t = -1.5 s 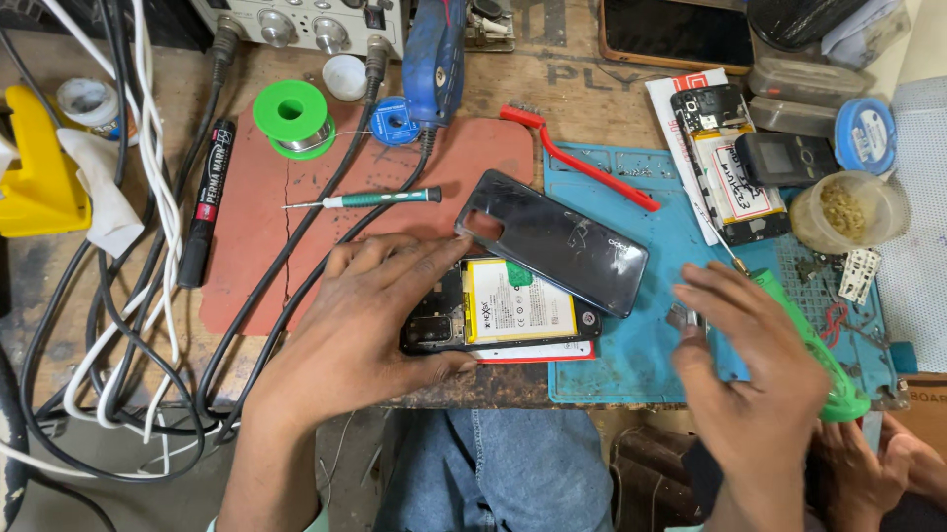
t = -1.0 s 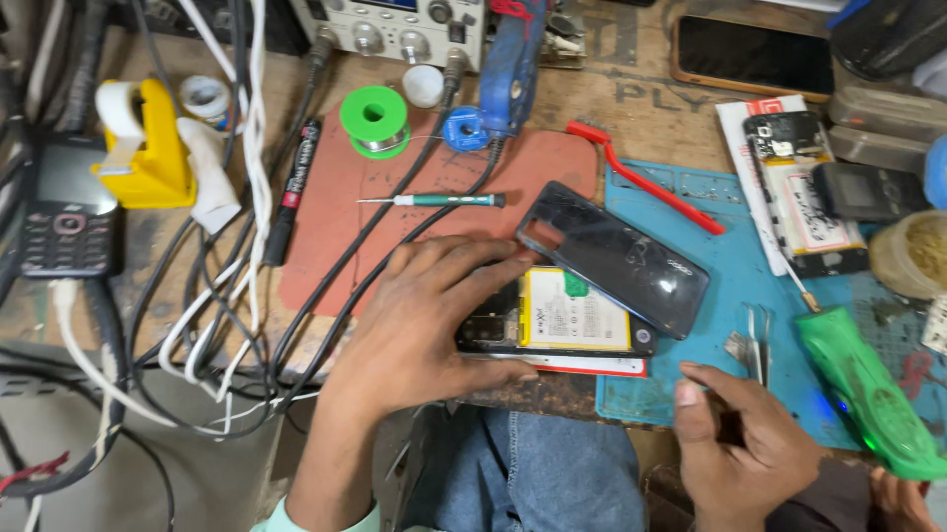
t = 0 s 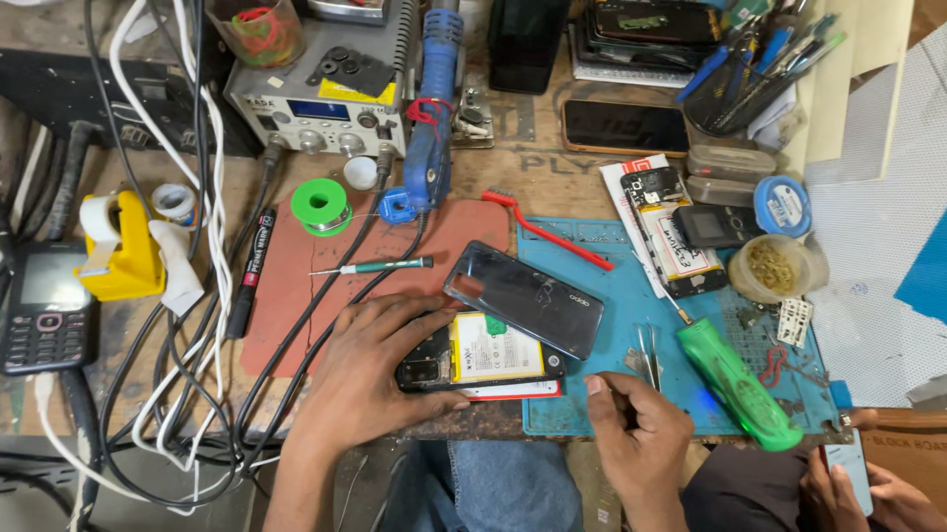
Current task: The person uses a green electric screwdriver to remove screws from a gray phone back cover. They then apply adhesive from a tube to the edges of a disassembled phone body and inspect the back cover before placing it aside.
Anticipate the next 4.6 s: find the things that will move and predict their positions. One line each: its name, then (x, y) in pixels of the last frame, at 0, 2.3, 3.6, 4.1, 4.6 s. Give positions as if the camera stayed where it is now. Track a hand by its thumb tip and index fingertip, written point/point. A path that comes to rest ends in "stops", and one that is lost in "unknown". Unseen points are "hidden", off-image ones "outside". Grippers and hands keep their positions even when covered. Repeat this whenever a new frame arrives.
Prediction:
round blue tin: (783, 205) hidden (765, 149) (799, 132) (756, 180)
translucent plastic box: (729, 163) (729, 163) (729, 163) (729, 163) (707, 118)
left hand: (458, 409)/(450, 310) (429, 390)/(385, 319) (462, 350)/(425, 287) (459, 350)/(424, 288) (463, 346)/(430, 280)
right hand: (596, 383)/(597, 381) (578, 345)/(578, 344) (740, 163)/(763, 112) (825, 119)/(825, 96) (762, 121)/(777, 131)

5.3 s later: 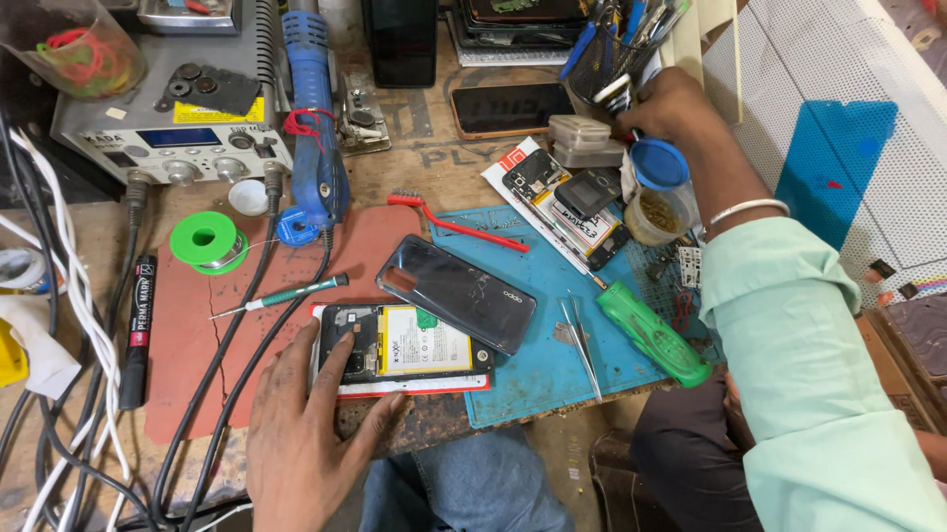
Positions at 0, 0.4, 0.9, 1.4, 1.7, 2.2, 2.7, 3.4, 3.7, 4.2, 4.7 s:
black and yellow adhesive tube: (616, 93) (725, 61) (521, 418) (506, 465) (497, 456) (475, 295) (391, 308) (368, 306) (364, 293) (366, 281) (394, 276)
small black tube cap: hidden (616, 104) (431, 462) (406, 495) (400, 489) (308, 412) (224, 343) stops
open phone body with yellow-edged battery: (404, 341) (404, 341) (404, 341) (404, 341) (404, 341) (404, 341) (416, 341) (421, 339) stops
left hand: (396, 399)/(340, 335) (390, 406)/(336, 341) (420, 460)/(402, 443) (385, 486)/(377, 488) (374, 494)/(374, 487) (286, 378)/(195, 314) (341, 426)/(212, 318) (339, 426)/(200, 322) (341, 430)/(192, 320) (340, 424)/(177, 325) (345, 421)/(199, 319)
right hand: (620, 123)/(646, 105) (755, 61)/(736, 57) (553, 419)/(537, 380) (544, 460)/(525, 418) (547, 450)/(524, 412) (538, 280)/(489, 279) (417, 244)/(405, 277) (383, 242)/(383, 278) (379, 234)/(381, 266) (383, 225)/(384, 258) (411, 217)/(415, 251)

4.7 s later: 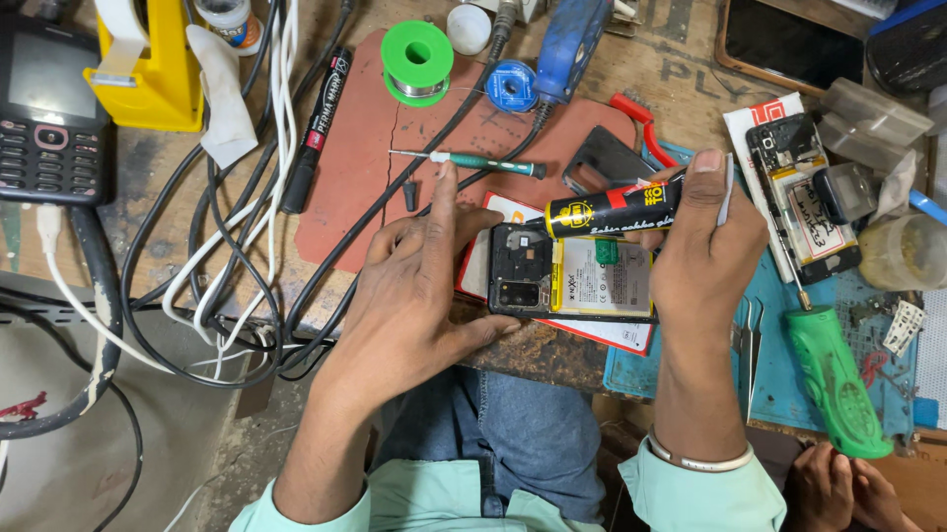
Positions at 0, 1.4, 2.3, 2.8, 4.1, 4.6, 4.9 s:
black and yellow adhesive tube: (629, 207) (832, 264) (796, 300) (762, 382) (589, 352) (595, 357) (598, 364)
left hand: (511, 334)/(436, 165) (508, 332)/(459, 169) (509, 329)/(464, 173) (507, 334)/(454, 174) (488, 332)/(436, 175) stops
right hand: (716, 153)/(660, 188) outside/(853, 269) (921, 284)/(831, 295) (898, 372)/(793, 372) (627, 349)/(619, 333) (630, 353)/(622, 342) (631, 360)/(623, 351)

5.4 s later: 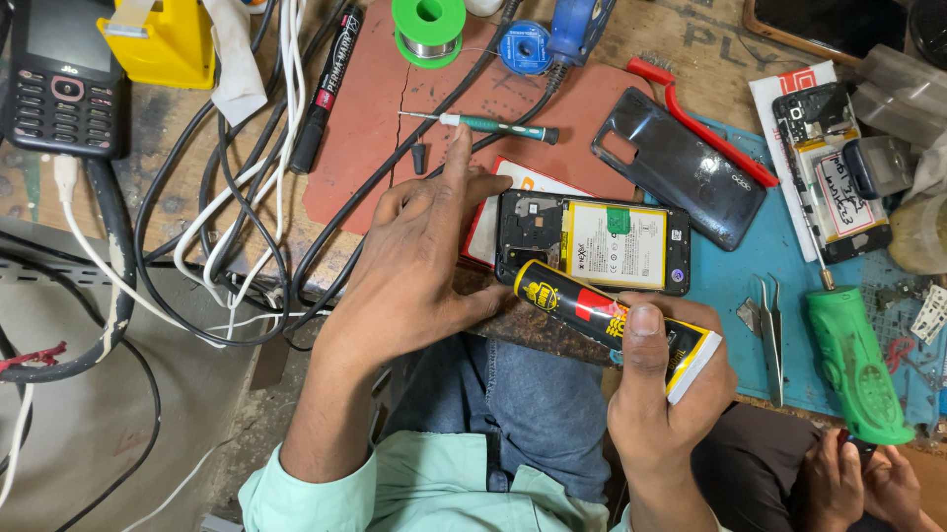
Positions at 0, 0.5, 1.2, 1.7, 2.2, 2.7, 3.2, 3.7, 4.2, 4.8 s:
black and yellow adhesive tube: (607, 318) (615, 336) (678, 339) (749, 349) (797, 361) (816, 353) (819, 303) (833, 301) (817, 304) (802, 309)
left hand: (499, 297)/(451, 129) (500, 300)/(456, 131) (505, 297)/(469, 134) (501, 301)/(477, 135) (507, 295)/(481, 133) (502, 297)/(480, 135) (504, 296)/(479, 130) (524, 379)/(461, 268) (561, 386)/(498, 256) (553, 380)/(498, 261)
right hand: (645, 314)/(637, 304) (653, 326)/(644, 320) (730, 329)/(712, 330) (817, 343)/(785, 347) (870, 352)/(829, 359) (897, 343)/(853, 348) (905, 304)/(869, 306) (906, 362)/(812, 340) (875, 356)/(820, 325) (865, 364)/(808, 319)

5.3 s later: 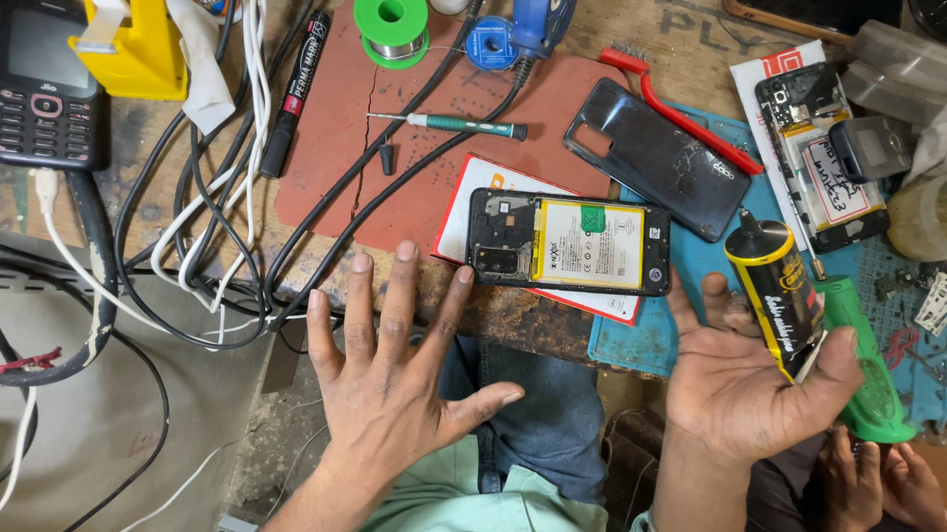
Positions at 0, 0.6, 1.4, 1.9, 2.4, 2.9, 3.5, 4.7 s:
black and yellow adhesive tube: (778, 296) (707, 293) (589, 223) (637, 240) (636, 266) (617, 276) (586, 274) (574, 233)
open phone body with yellow-edged battery: (568, 242) (558, 244) (536, 229) (541, 225) (544, 228) (541, 234) stops
left hand: (520, 389)/(462, 276) (519, 333)/(480, 217) (483, 291)/(396, 132) (486, 291)/(401, 133) (485, 293)/(399, 138) (482, 297)/(399, 138) (479, 298)/(395, 138) (479, 295)/(368, 135)
right hand: (846, 352)/(789, 309) (786, 317)/(743, 289) (638, 181)/(613, 196) (686, 200)/(663, 224) (686, 229)/(661, 246) (664, 243)/(641, 258) (630, 240)/(614, 250) (613, 201)/(602, 212)

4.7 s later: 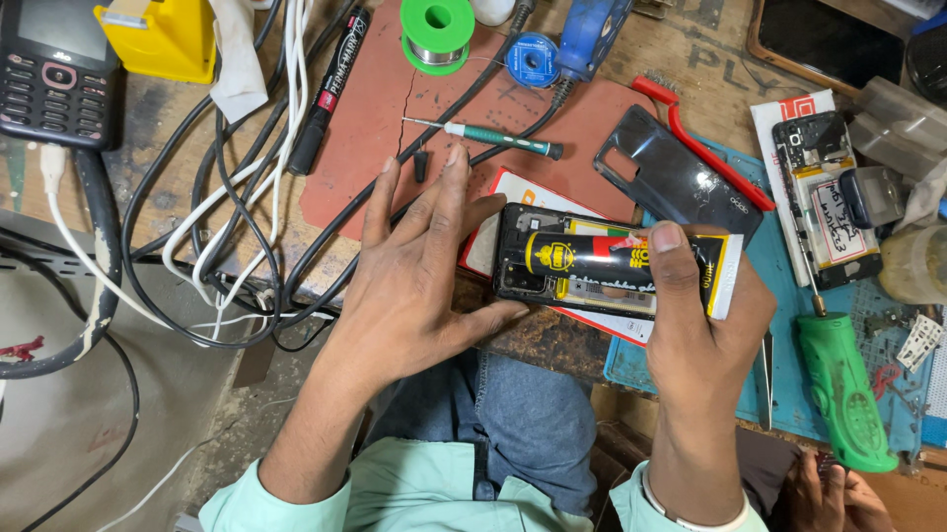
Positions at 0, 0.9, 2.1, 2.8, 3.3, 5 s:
black and yellow adhesive tube: (624, 263) (477, 399) (397, 395) (417, 410) (419, 393) outside
small black tube cap: (420, 166) (420, 166) (492, 374) (508, 393) (515, 378) outside
left hand: (521, 314)/(446, 148) (571, 431)/(565, 351) (469, 372)/(360, 256) (487, 400)/(389, 267) (479, 375)/(374, 261) unknown
right hand: (672, 237)/(652, 245) (518, 459)/(546, 382) (488, 402)/(488, 358) (525, 405)/(503, 388) (519, 403)/(515, 366) (785, 503)/(658, 425)

